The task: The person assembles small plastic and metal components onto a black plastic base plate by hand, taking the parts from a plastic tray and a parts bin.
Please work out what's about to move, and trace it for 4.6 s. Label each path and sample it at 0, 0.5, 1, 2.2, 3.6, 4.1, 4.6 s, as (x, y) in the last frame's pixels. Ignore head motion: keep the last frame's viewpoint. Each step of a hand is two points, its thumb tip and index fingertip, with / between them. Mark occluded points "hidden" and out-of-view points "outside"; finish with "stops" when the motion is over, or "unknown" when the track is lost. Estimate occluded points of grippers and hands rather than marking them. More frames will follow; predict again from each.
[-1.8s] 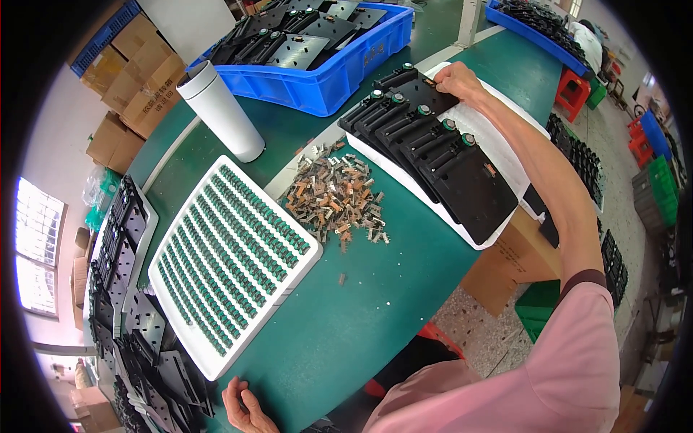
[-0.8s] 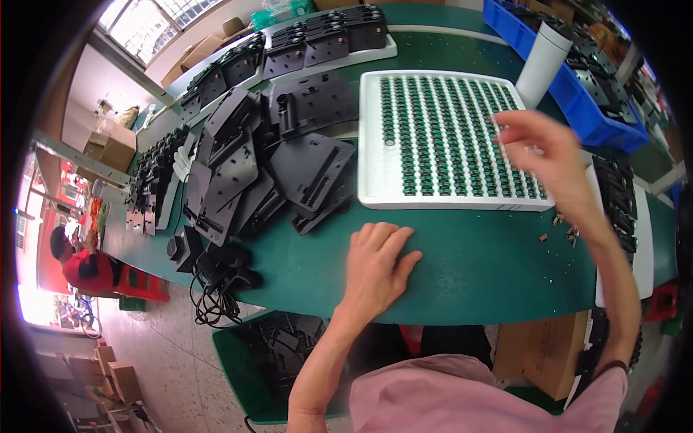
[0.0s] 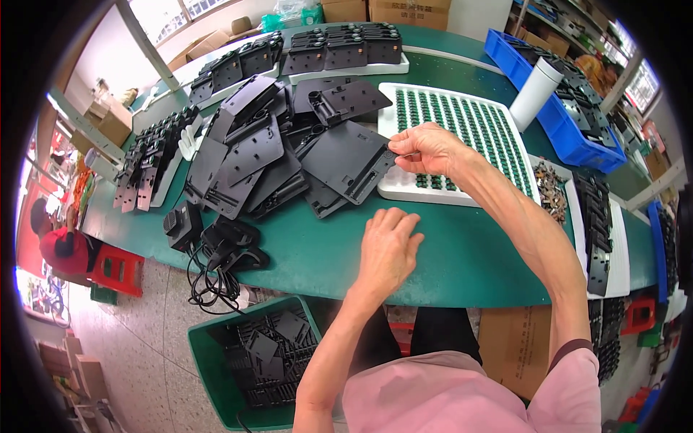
black plastic base plate: (349, 160) (383, 143) (439, 271) (437, 270) (435, 282) stops
small round green component: hidden hidden hidden (414, 132) (444, 238) stops
left hand: (418, 239)/(417, 221) (378, 220)/(384, 214) (424, 255)/(427, 224) (423, 254)/(432, 235) (419, 258)/(429, 233) stops
right hand: (385, 145)/(386, 142) (433, 151)/(428, 148) (456, 234)/(457, 234) (413, 138)/(411, 135) (444, 245)/(445, 235) stops

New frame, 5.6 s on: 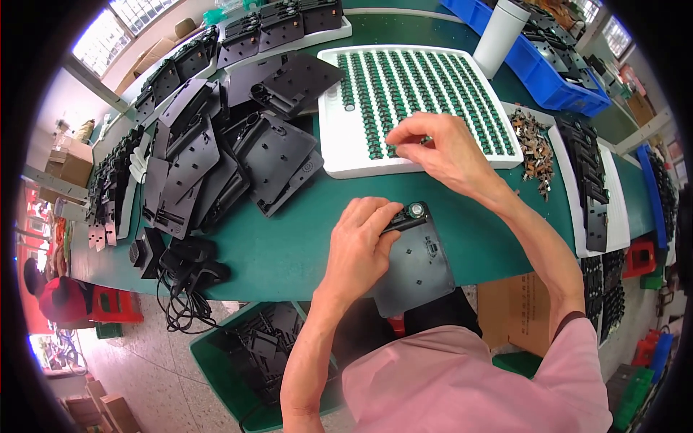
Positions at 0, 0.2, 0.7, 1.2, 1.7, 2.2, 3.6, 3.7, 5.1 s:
black plastic base plate: (411, 261) (412, 260) (404, 263) (404, 263) (405, 264) (407, 262) (413, 249) (420, 245) (586, 161)
small round green component: (416, 210) (416, 210) (416, 210) (416, 210) (416, 210) (416, 210) (434, 191) (440, 188) (597, 141)
small copper metal clip: (516, 193) (516, 193) (516, 194) (516, 195) (476, 217) (432, 244) (465, 231) (474, 230) (604, 163)
right hand: (403, 149)/(393, 142) (382, 147)/(374, 140) (491, 198)/(486, 188) (510, 204)/(509, 194) (469, 226)/(466, 216) (429, 255)/(431, 243) (467, 265)/(457, 229) (470, 262)/(459, 226) (602, 177)/(601, 166)

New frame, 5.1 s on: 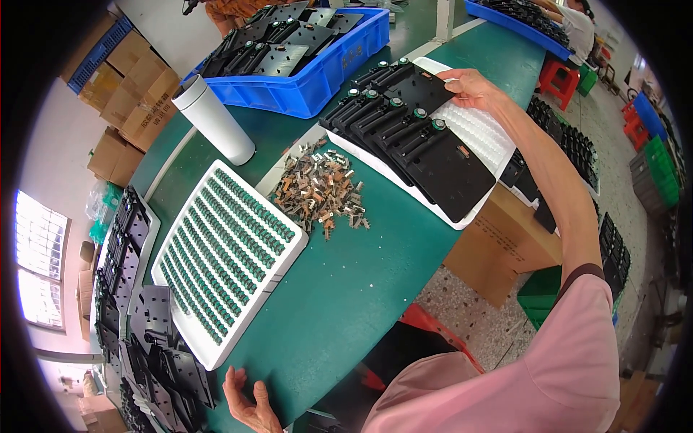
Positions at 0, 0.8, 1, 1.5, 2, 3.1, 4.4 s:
black plastic base plate: (417, 89) (416, 91) (416, 89) (411, 76) hidden hidden hidden
black plastic base plate: (152, 314) (152, 314) (152, 314) (152, 314) (152, 314) (159, 318) (288, 372)
left hand: (257, 380)/(227, 367) (260, 380)/(233, 367) (262, 380)/(236, 366) (270, 379)/(245, 362) (287, 367)/(257, 353) (273, 364)/(248, 356) (263, 371)/(246, 363)
right hand: (442, 86)/(434, 76) (438, 88)/(433, 82) (438, 89)/(433, 82) (459, 66)/(452, 55) (195, 289)/(173, 274) (178, 346)/(117, 301) (197, 303)/(193, 294)

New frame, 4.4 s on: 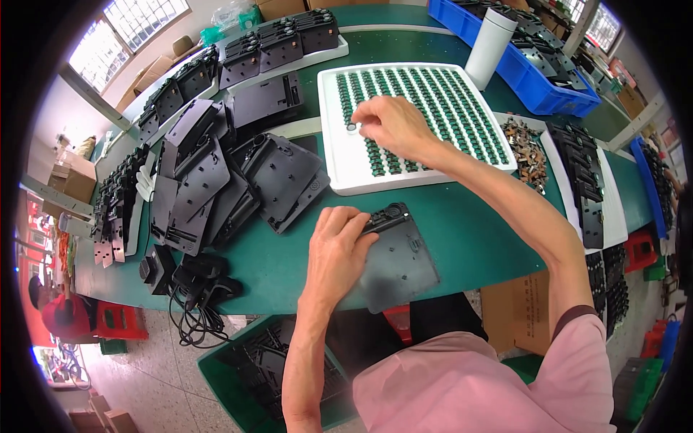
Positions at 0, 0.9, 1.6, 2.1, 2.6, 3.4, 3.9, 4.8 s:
black plastic base plate: (393, 257) (391, 265) (397, 271) (396, 272) (395, 272) (395, 272) (394, 272) (383, 272)
small round green component: (353, 122) (397, 193) (398, 219) stops
left hand: (372, 237)/(366, 217) (372, 243)/(366, 225) (373, 247)/(368, 228) (373, 247)/(368, 228) (373, 247)/(367, 228) (372, 247)/(367, 228) (371, 246)/(366, 228) (362, 249)/(357, 229)
right hand: (364, 130)/(361, 121) (400, 195)/(386, 185) (403, 222)/(396, 211) (402, 225)/(402, 217) (402, 224)/(398, 217) (400, 222)/(400, 217) (399, 220)/(394, 212) (516, 185)/(513, 175)

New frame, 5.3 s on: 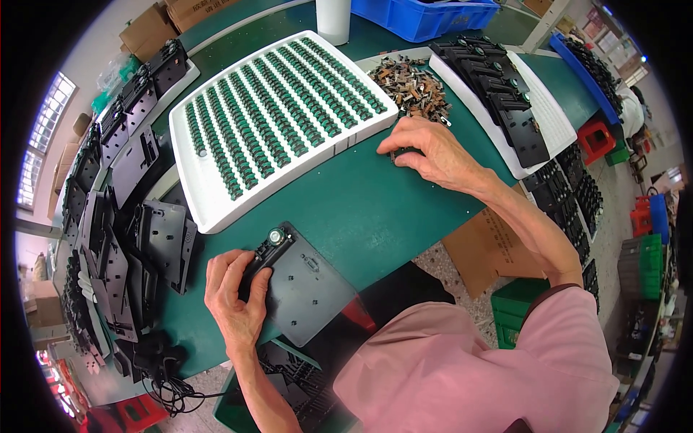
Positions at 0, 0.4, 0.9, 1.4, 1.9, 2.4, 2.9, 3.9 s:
small copper metal clip: (393, 155) (355, 187) (327, 245) (315, 256) (313, 268) (315, 265) (330, 263) (319, 267)
right hand: (397, 158)/(389, 150) (360, 185)/(354, 184) (327, 237)/(321, 241) (325, 247)/(314, 254) (333, 259)/(313, 264) (319, 274)/(318, 260) (338, 270)/(321, 257) (327, 271)/(322, 266)

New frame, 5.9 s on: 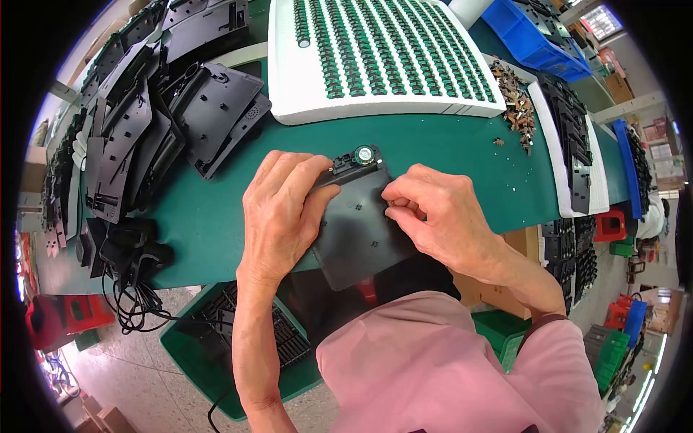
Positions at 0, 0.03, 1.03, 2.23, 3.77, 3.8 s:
black plastic base plate: hidden hidden (356, 214) (599, 153) (572, 141) (572, 141)
small round green component: (365, 155) (365, 155) (355, 148) (615, 139) (580, 120) (580, 120)
small copper metal clip: (390, 204) (389, 204) (381, 195) (613, 162) (581, 144) (580, 144)
right hand: (394, 212)/(392, 201) (394, 213)/(391, 201) (404, 226)/(393, 183) (611, 177)/(612, 164) (583, 157)/(581, 150) (583, 156)/(582, 150)

